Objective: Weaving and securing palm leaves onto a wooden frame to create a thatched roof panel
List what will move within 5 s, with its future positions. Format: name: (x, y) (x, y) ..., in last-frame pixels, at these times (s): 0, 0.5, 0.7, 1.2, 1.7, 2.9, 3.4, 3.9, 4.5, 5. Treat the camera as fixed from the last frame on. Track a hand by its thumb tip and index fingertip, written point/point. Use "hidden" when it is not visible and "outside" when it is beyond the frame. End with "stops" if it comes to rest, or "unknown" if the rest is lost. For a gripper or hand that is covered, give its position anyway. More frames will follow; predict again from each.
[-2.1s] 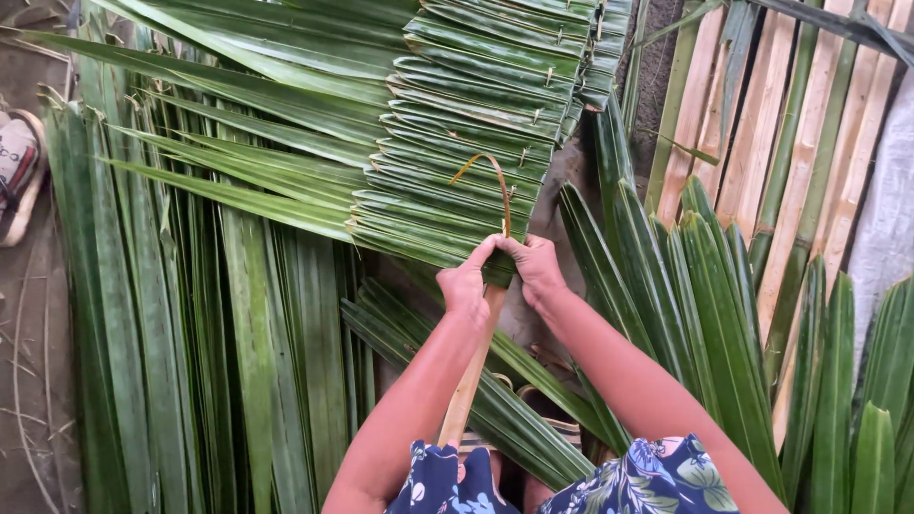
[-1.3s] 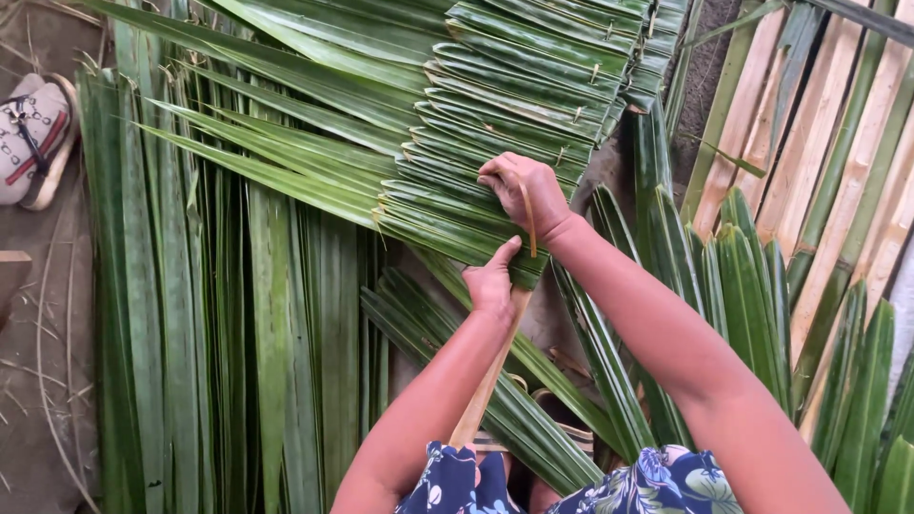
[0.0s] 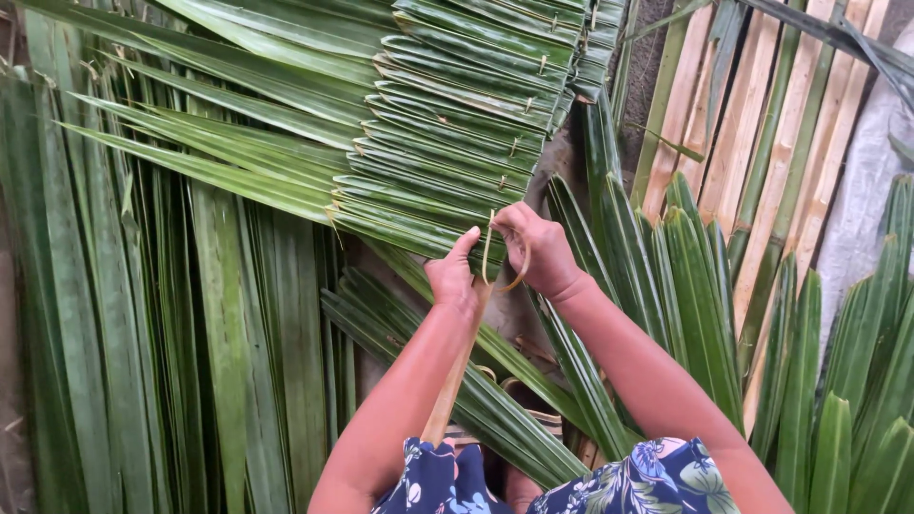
palm thatch panel on a wooden slat: (446, 136) (446, 138) (445, 133) (438, 130) (441, 128) (441, 131) (441, 131) (447, 135) (455, 113) (463, 117)
thin orange binding strip: (507, 286) (474, 288) (484, 256) (475, 233) (473, 229) (476, 228) (475, 230) (482, 239) (459, 258) (423, 397)
left hand: (485, 222)/(466, 227) (481, 231)/(470, 234) (478, 230)/(464, 233) (473, 223)/(456, 229) (469, 226)/(453, 237) (474, 224)/(457, 225) (481, 223)/(463, 221) (477, 232)/(455, 230) (475, 235)/(467, 253) (468, 225)/(452, 252)
right hand: (491, 223)/(495, 228) (490, 229)/(489, 229) (493, 221)/(492, 221) (476, 234)/(481, 223) (497, 247)/(501, 251) (476, 228)/(474, 240) (476, 233)/(484, 245) (493, 252)/(493, 260) (454, 299)/(446, 296) (389, 453)/(407, 465)

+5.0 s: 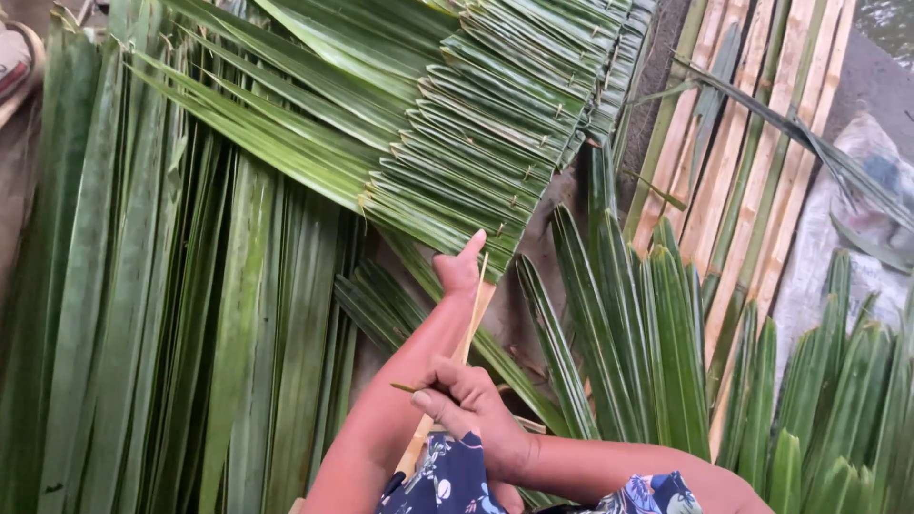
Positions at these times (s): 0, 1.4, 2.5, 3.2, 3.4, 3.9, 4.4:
palm thatch panel on a wooden slat: (486, 140) (501, 110) (489, 127) stops
thin orange binding strip: (470, 328) (563, 118) stops
long green palm leaf: hidden (701, 333) (693, 368) (698, 369) (634, 368) (601, 353) (616, 347)
long green palm leaf: hidden hidden hidden hidden (719, 349) (694, 355) (648, 350)
left hand: (481, 232)/(462, 255) (486, 251)/(519, 290) (583, 330)/(584, 345) (606, 378)/(603, 350) (598, 367)/(591, 363) (580, 346)/(574, 345) (608, 351)/(597, 348)
right hand: (416, 394)/(430, 409) (531, 215)/(532, 196) (664, 365)/(701, 354) (675, 384)/(681, 375) (651, 376)/(649, 369) (692, 366)/(707, 357) (649, 373)/(656, 363)

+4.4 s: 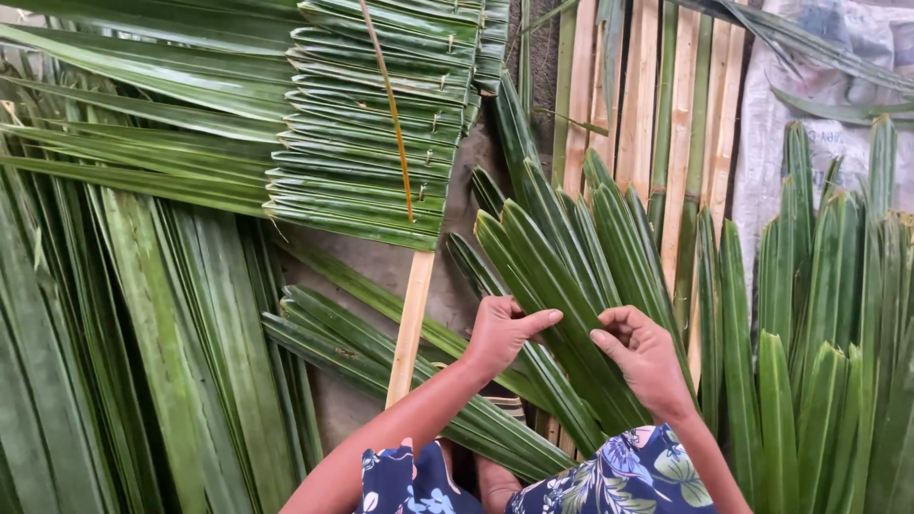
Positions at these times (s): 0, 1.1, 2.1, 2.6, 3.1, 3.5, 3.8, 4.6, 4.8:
long green palm leaf: (543, 321) (534, 317) (404, 279) (408, 277) (407, 284) (408, 282) (403, 280) stops
long green palm leaf: (578, 314) (563, 307) (417, 263) (419, 262) (419, 269) (419, 265) (414, 265) stops
left hand: (551, 317)/(541, 316) (555, 315)/(522, 339) (372, 266)/(365, 271) (375, 261)/(369, 267) (409, 261)/(404, 272) stops
right hand: (593, 331)/(600, 318) (584, 336)/(586, 327) (439, 284)/(441, 275) (444, 276)/(446, 269) (440, 274)/(444, 268) (436, 278)/(438, 270) (441, 270)/(452, 243) (445, 279)/(460, 267) (442, 277)/(457, 267)

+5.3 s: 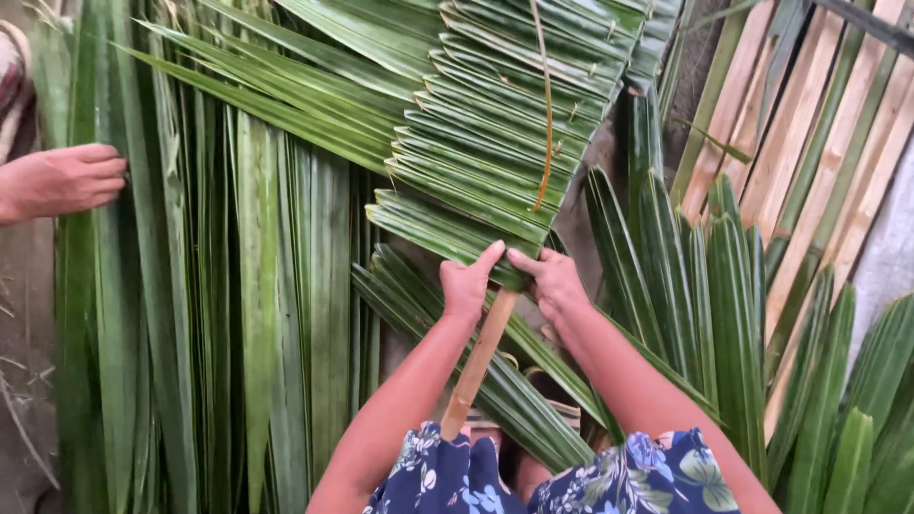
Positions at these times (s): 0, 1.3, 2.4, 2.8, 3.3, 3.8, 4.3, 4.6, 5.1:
left hand: (502, 251)/(490, 256) (515, 243)/(498, 244) (503, 256)/(486, 264) (503, 253)/(489, 257) (513, 246)/(501, 251) (510, 247)/(493, 254) (509, 246)/(490, 252) (500, 254)/(483, 262) (530, 247)/(515, 256)
right hand: (507, 253)/(512, 249) (541, 247)/(565, 253) (546, 274)/(552, 285) (523, 298)/(512, 304) (524, 293)/(513, 300) (558, 263)/(542, 259) (552, 227)/(520, 241) (552, 257)/(539, 263) (538, 261)/(527, 266)

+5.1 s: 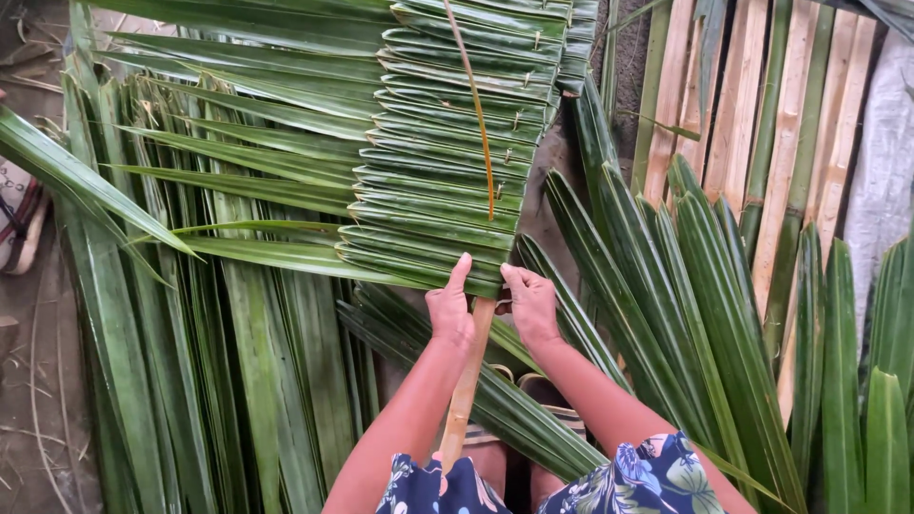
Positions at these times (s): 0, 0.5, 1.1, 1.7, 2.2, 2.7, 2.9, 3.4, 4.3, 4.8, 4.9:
palm thatch panel on a wooden slat: (443, 136) (447, 136) (447, 136) (440, 148) (440, 143) (439, 153) (441, 157) (441, 154) (440, 147) (443, 139) (442, 139)
left hand: (482, 255)/(475, 266) (482, 248)/(478, 261) (478, 241)/(472, 257) (483, 247)/(474, 253) (472, 253)/(463, 260) (476, 255)/(462, 260) (469, 267)/(455, 271) (468, 262)/(461, 273) (475, 253)/(469, 263) stops
right hand: (503, 267)/(496, 273) (516, 256)/(504, 267) (505, 272)/(499, 273) (510, 257)/(503, 265) (511, 237)/(496, 246) (491, 229)/(494, 247) (509, 241)/(505, 255) (485, 306)/(488, 304) (491, 293)/(485, 289) (501, 283)/(492, 283) (500, 283)/(492, 283)

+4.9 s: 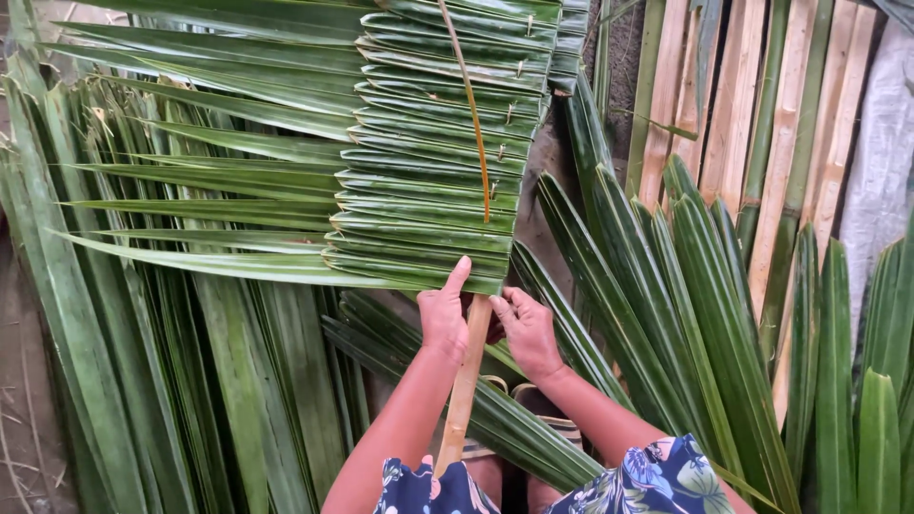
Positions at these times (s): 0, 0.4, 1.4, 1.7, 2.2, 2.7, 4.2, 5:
palm thatch panel on a wooden slat: (428, 143) (430, 139) (427, 141) (436, 128) (455, 69) (450, 64) (425, 136) (423, 141)
left hand: (473, 263)/(469, 274) (473, 257)/(471, 274) (480, 255)/(467, 252) (475, 251)/(467, 260) (470, 268)/(457, 253) (470, 244)/(463, 258) (315, 226)/(316, 246) (361, 253)/(388, 252)
right hand: (494, 297)/(486, 297) (498, 292)/(488, 293) (469, 244)/(476, 236) (476, 238)/(495, 247) (469, 246)/(475, 236) (470, 238)/(483, 238) (468, 231)/(482, 226) (469, 232)/(482, 227)

